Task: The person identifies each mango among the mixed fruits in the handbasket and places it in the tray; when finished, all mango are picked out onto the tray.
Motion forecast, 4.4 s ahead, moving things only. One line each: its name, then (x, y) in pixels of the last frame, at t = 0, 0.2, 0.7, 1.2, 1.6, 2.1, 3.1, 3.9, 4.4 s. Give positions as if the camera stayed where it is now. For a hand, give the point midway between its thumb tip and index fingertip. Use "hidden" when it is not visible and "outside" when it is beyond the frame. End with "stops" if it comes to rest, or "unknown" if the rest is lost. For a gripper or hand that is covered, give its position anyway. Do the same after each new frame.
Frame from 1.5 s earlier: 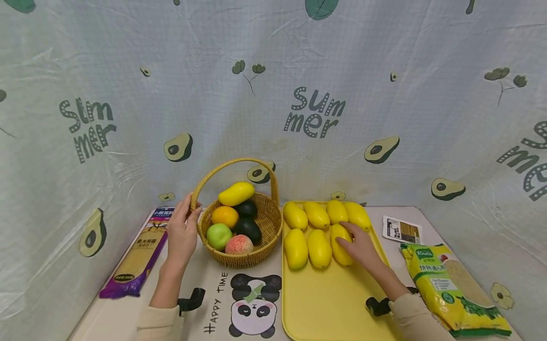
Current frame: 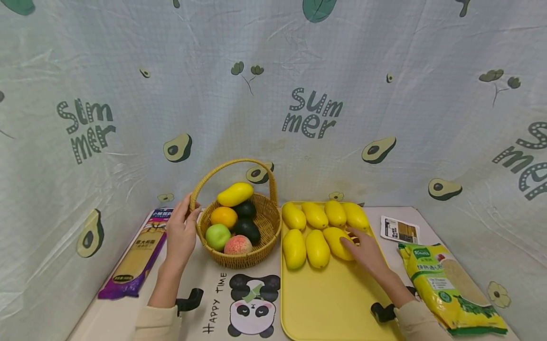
right hand: (339, 232) (339, 230) (325, 221) (292, 219) (271, 214) (251, 208) (233, 190) (230, 197) (229, 202)

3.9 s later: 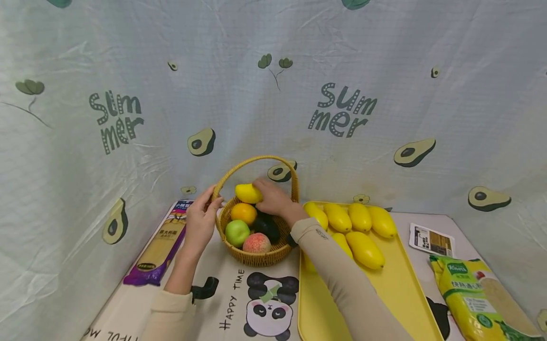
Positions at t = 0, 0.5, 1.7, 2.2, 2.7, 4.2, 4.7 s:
yellow mango: (251, 193) (256, 197) (271, 207) (286, 212) (307, 219) (373, 232) (388, 242)
right hand: (251, 193) (250, 198) (267, 210) (282, 214) (303, 222) (367, 233) (383, 241)

